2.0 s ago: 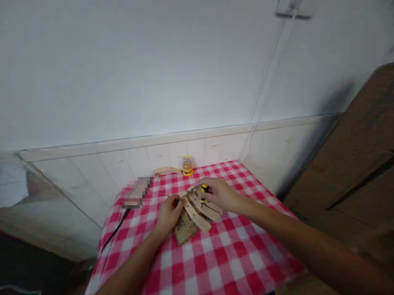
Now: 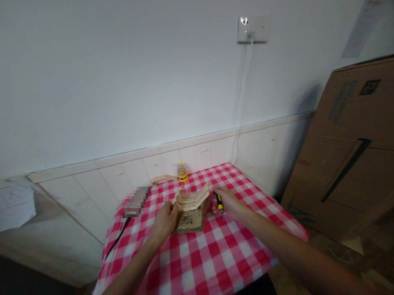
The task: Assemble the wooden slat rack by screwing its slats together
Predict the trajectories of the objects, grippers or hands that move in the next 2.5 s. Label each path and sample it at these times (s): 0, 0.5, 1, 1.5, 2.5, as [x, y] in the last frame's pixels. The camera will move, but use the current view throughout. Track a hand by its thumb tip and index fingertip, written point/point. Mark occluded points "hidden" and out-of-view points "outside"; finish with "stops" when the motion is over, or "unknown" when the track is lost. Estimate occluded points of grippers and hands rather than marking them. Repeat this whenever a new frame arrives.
wooden slat rack on brown base: [191, 208] [199, 212] [197, 210] [192, 209] [186, 210]
left hand: [176, 203]/[175, 212] [185, 216]/[181, 222] [185, 212]/[184, 214] [182, 204]/[178, 215] unknown
right hand: [212, 185]/[211, 193] [210, 190]/[211, 189] [212, 191]/[211, 191] [203, 205]/[200, 205] [200, 203]/[195, 208]

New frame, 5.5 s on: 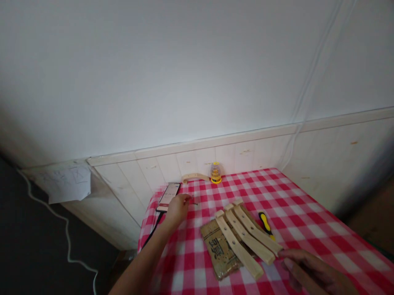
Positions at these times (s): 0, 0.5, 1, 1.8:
single curved wooden slat: [195, 176] [197, 176] [197, 175] [223, 248]

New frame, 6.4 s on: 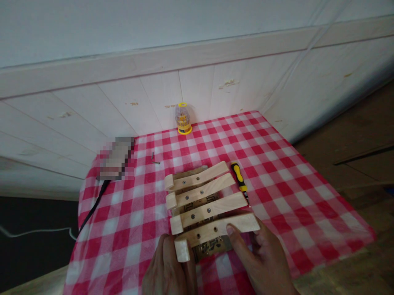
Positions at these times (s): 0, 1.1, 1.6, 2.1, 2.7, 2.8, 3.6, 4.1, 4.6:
single curved wooden slat: [215, 229] [214, 230] [225, 241] [214, 231] stops
left hand: [177, 245]/[183, 245] [180, 246]/[182, 256] unknown
right hand: [230, 222]/[226, 219] [227, 219]/[222, 213] [237, 236]/[236, 229] [227, 222]/[224, 218] [227, 224]/[223, 219] [226, 224]/[222, 219] [225, 222]/[221, 217] [226, 223]/[222, 218] [230, 228]/[229, 221]

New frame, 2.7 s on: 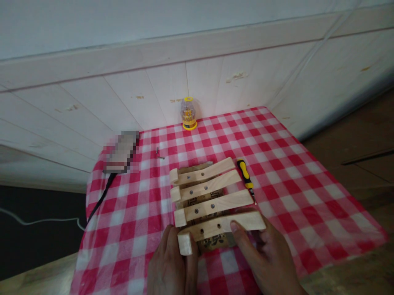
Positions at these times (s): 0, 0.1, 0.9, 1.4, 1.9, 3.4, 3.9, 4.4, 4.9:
small metal screw: [158, 152] [158, 152] [158, 152] [158, 152] [158, 152] [158, 152] [158, 152] [173, 164] [216, 198]
left hand: [186, 231]/[190, 237] [186, 231]/[190, 236] [188, 232]/[189, 235] [187, 231]/[189, 235] [186, 230]/[188, 233] [184, 227]/[190, 225] stops
right hand: [233, 220]/[229, 215] [231, 219]/[228, 214] [231, 217]/[227, 212] [232, 219]/[228, 214] [237, 223]/[235, 217] [154, 163]/[154, 154] [155, 152]/[154, 145] [160, 144]/[152, 146] [227, 193]/[221, 200]

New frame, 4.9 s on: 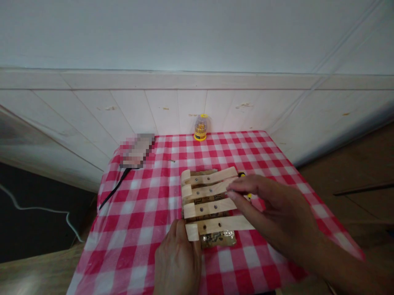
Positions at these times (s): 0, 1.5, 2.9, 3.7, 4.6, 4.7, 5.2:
small metal screw: [227, 191] [240, 227] [225, 224] [220, 223] stops
left hand: [187, 227]/[192, 227] [189, 228]/[187, 234] [190, 226]/[191, 235] stops
right hand: [235, 188]/[230, 193] [251, 232]/[243, 231] [238, 232]/[231, 228] [227, 226]/[220, 225] [231, 232]/[218, 225] [233, 234]/[219, 222] [256, 184]/[256, 179]

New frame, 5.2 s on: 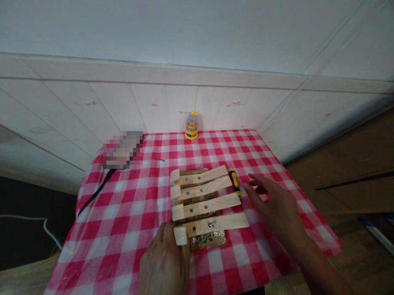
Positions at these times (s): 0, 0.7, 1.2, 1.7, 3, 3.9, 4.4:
yellow and black screwdriver: [235, 182] [279, 206] [244, 224] [239, 225] [230, 224] stops
right hand: [247, 182]/[246, 177] [275, 205]/[288, 175] [244, 227]/[245, 207] [239, 226]/[235, 210] [233, 229]/[227, 211] [233, 225]/[229, 209] [236, 235]/[229, 216]

